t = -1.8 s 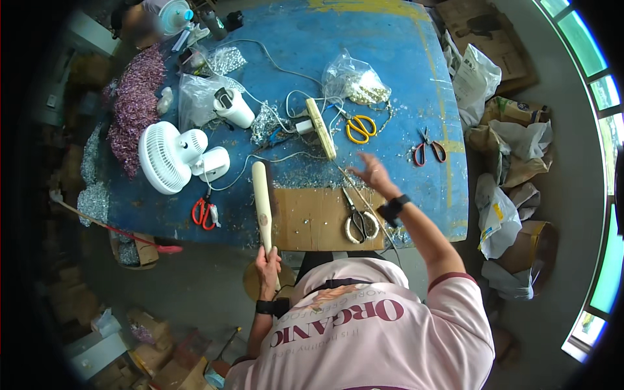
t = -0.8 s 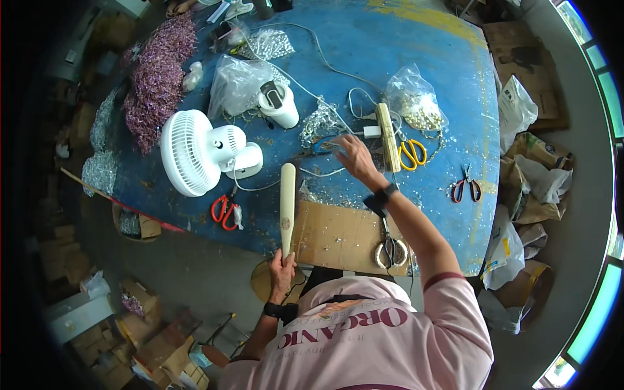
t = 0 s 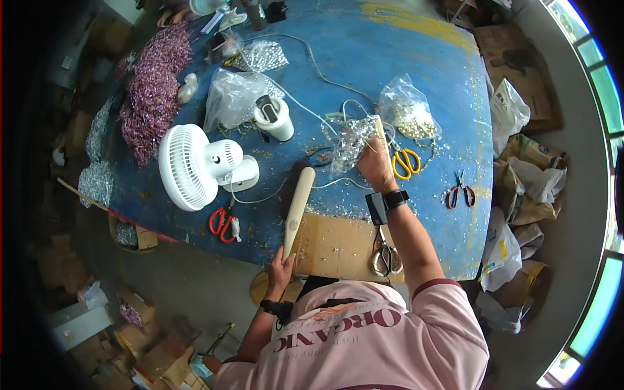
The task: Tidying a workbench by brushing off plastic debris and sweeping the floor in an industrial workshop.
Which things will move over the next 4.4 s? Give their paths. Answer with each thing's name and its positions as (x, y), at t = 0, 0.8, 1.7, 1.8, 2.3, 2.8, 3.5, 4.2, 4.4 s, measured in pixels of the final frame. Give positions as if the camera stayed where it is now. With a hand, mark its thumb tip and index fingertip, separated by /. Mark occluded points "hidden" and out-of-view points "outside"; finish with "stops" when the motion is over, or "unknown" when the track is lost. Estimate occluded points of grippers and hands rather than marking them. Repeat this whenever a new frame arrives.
cream hand brush with dark bristles: (298, 207) (326, 238) (326, 238) (326, 238) (326, 238) (323, 218) (285, 240) (388, 246) (350, 231)
bunch of silver tinsel scraps: (351, 139) (326, 191) (309, 202) (309, 205) (328, 205) (411, 222) (428, 235) (430, 247) (432, 251)
left hand: (292, 256)/(287, 249) (297, 181)/(299, 177) (251, 197)/(268, 191) (279, 202)/(273, 192) (311, 203)/(309, 195) (314, 238)/(308, 222) (281, 267)/(270, 256) (351, 267)/(347, 252) (326, 260)/(319, 246)
right hand: (365, 136)/(356, 129) (387, 177)/(374, 177) (421, 184)/(412, 178) (418, 185)/(411, 180) (378, 204)/(371, 196) (406, 224)/(410, 208) (429, 237)/(429, 235) (434, 247)/(434, 249) (436, 252)/(437, 253)

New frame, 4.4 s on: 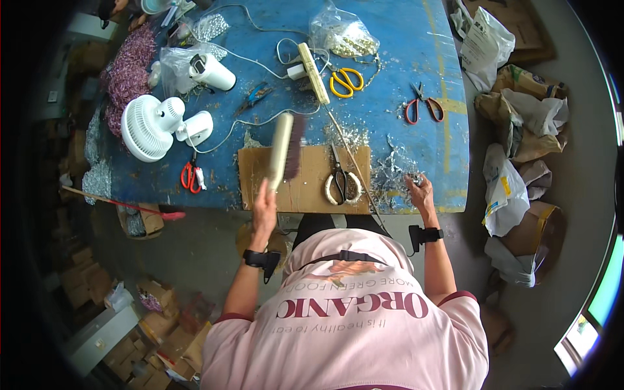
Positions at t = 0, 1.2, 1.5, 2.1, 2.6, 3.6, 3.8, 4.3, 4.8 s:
cream hand brush with dark bristles: (281, 151) (227, 112) (255, 116) (264, 140) (214, 192) (217, 214) (214, 229) (228, 228) (258, 259)
bunch of silver tinsel scraps: (400, 175) (392, 177) (396, 185) (392, 178) (375, 173) (416, 180) (416, 204) (401, 232) (362, 296)
left hand: (274, 191)/(268, 179) (233, 142)/(225, 134) (260, 147)/(251, 135) (273, 170)/(265, 156) (223, 221)/(218, 213) (221, 234)/(216, 224) (214, 250)/(209, 242) (229, 244)/(224, 234) (242, 266)/(242, 256)
right hand: (407, 177)/(409, 180) (384, 177)/(389, 181) (384, 184)/(389, 187) (378, 180)/(381, 181) (358, 171)/(367, 171) (410, 182)/(410, 178) (414, 204)/(413, 199) (393, 236)/(395, 232) (362, 307)/(362, 305)

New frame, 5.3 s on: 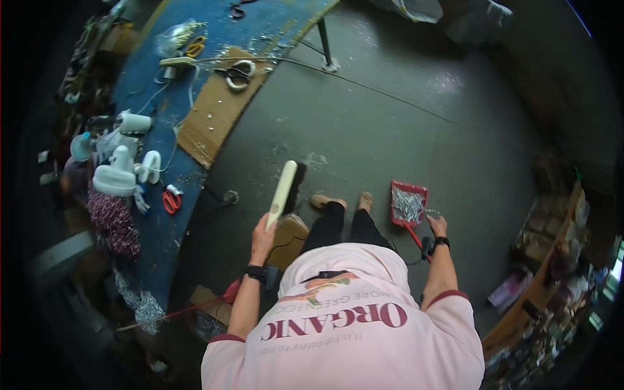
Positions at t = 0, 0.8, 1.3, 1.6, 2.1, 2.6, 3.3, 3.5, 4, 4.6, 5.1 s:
cream hand brush with dark bristles: (284, 193) (238, 135) (215, 143) (206, 143) (201, 122) (188, 113) (204, 69) (194, 80) (202, 74) (209, 74) (218, 63)
large scissors with white-wrapped handles: (237, 74) (237, 74) (235, 88) (227, 98) (261, 21) (268, 21) stops
left hand: (272, 225)/(267, 215) (246, 172)/(238, 165) (233, 169)/(223, 168) (232, 164)/(226, 166) (212, 145)/(209, 148) (187, 137)/(189, 137) (195, 92)/(196, 92) (187, 107)/(189, 107) (194, 99)/(194, 99) (203, 94)/(195, 91) (214, 84)/(203, 79)
right hand: (424, 213)/(436, 214) (293, 89)/(294, 86) (239, 90)/(240, 84) (234, 92)/(242, 91) (267, 23)/(266, 19) (258, 58)/(256, 52) (248, 33)/(251, 33) (246, 26)/(248, 26) (236, 26)/(239, 27) (237, 26)/(240, 28) (234, 16)/(235, 20)

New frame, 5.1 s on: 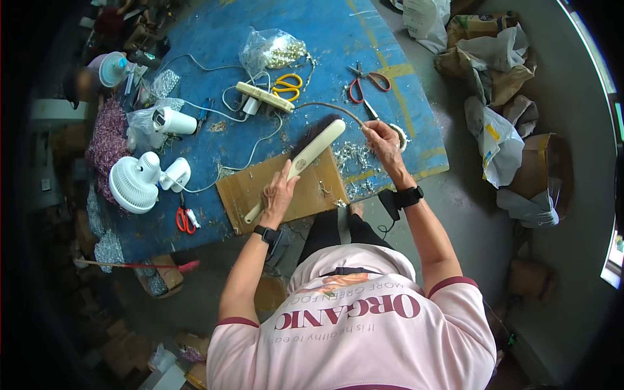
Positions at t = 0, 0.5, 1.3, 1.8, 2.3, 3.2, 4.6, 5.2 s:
cream hand brush with dark bristles: (312, 151) (333, 132) (334, 150) (351, 162) (345, 169) (316, 215) (281, 233) (299, 201)
large scissors with white-wrapped handles: (389, 133) (389, 133) (381, 131) (392, 117) stops
left hand: (295, 176)/(287, 159) (318, 162)/(309, 143) (322, 182)/(313, 166) (333, 192)/(326, 173) (331, 204)/(322, 185) (304, 244)/(294, 229) (275, 258)/(262, 247) (281, 229)/(274, 213)
right hand: (366, 129)/(363, 130) (370, 133)/(368, 134) (381, 143)/(385, 128) (391, 131)/(395, 120) (392, 148)/(393, 127) (378, 152)/(379, 149) (385, 238)/(387, 233) (376, 268)/(378, 265)

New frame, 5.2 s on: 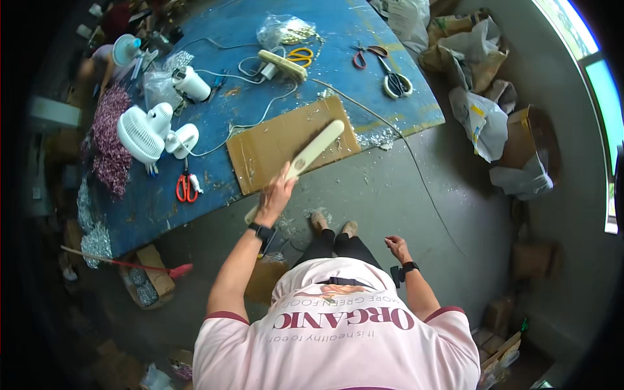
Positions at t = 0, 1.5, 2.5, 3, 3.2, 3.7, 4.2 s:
cream hand brush with dark bristles: (314, 149) (367, 141) (318, 182) (322, 156) (325, 195) (259, 205) (331, 132)
left hand: (295, 179)/(288, 163) (349, 165)/(344, 148) (297, 211)/(288, 197) (311, 182)/(302, 169) (305, 226)/(298, 212) (258, 237)/(250, 229) (317, 166)/(307, 152)
right hand: (388, 239)/(389, 237) (398, 252)/(398, 251) (387, 231)/(387, 230) (395, 240)/(395, 240) (391, 238)/(391, 238) (376, 223)/(377, 223) (387, 239)/(388, 238)

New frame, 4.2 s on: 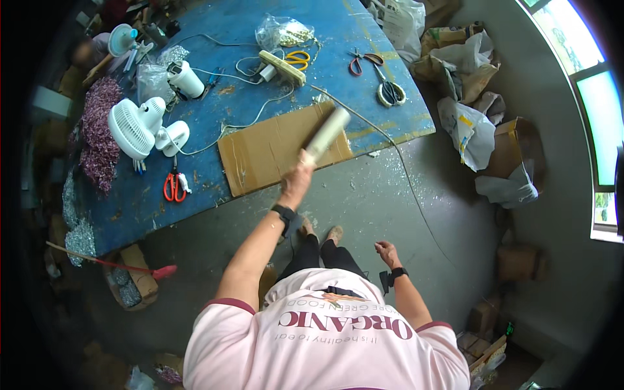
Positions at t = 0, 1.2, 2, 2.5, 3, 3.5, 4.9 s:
cream hand brush with dark bristles: (326, 136) (301, 157) (304, 241) (288, 275) (298, 317) (287, 344) (94, 242)
left hand: (310, 169)/(301, 154) (290, 193)/(282, 179) (312, 259)/(306, 252) (301, 290)/(302, 292) (311, 325)/(311, 326) (297, 347)/(305, 348) (106, 266)/(105, 261)
right hand: (375, 244)/(376, 243) (367, 238)/(369, 237) (397, 220)/(399, 221) (352, 210)/(352, 210) (339, 235)/(337, 234) (273, 257)/(271, 256) (186, 253)/(188, 248)

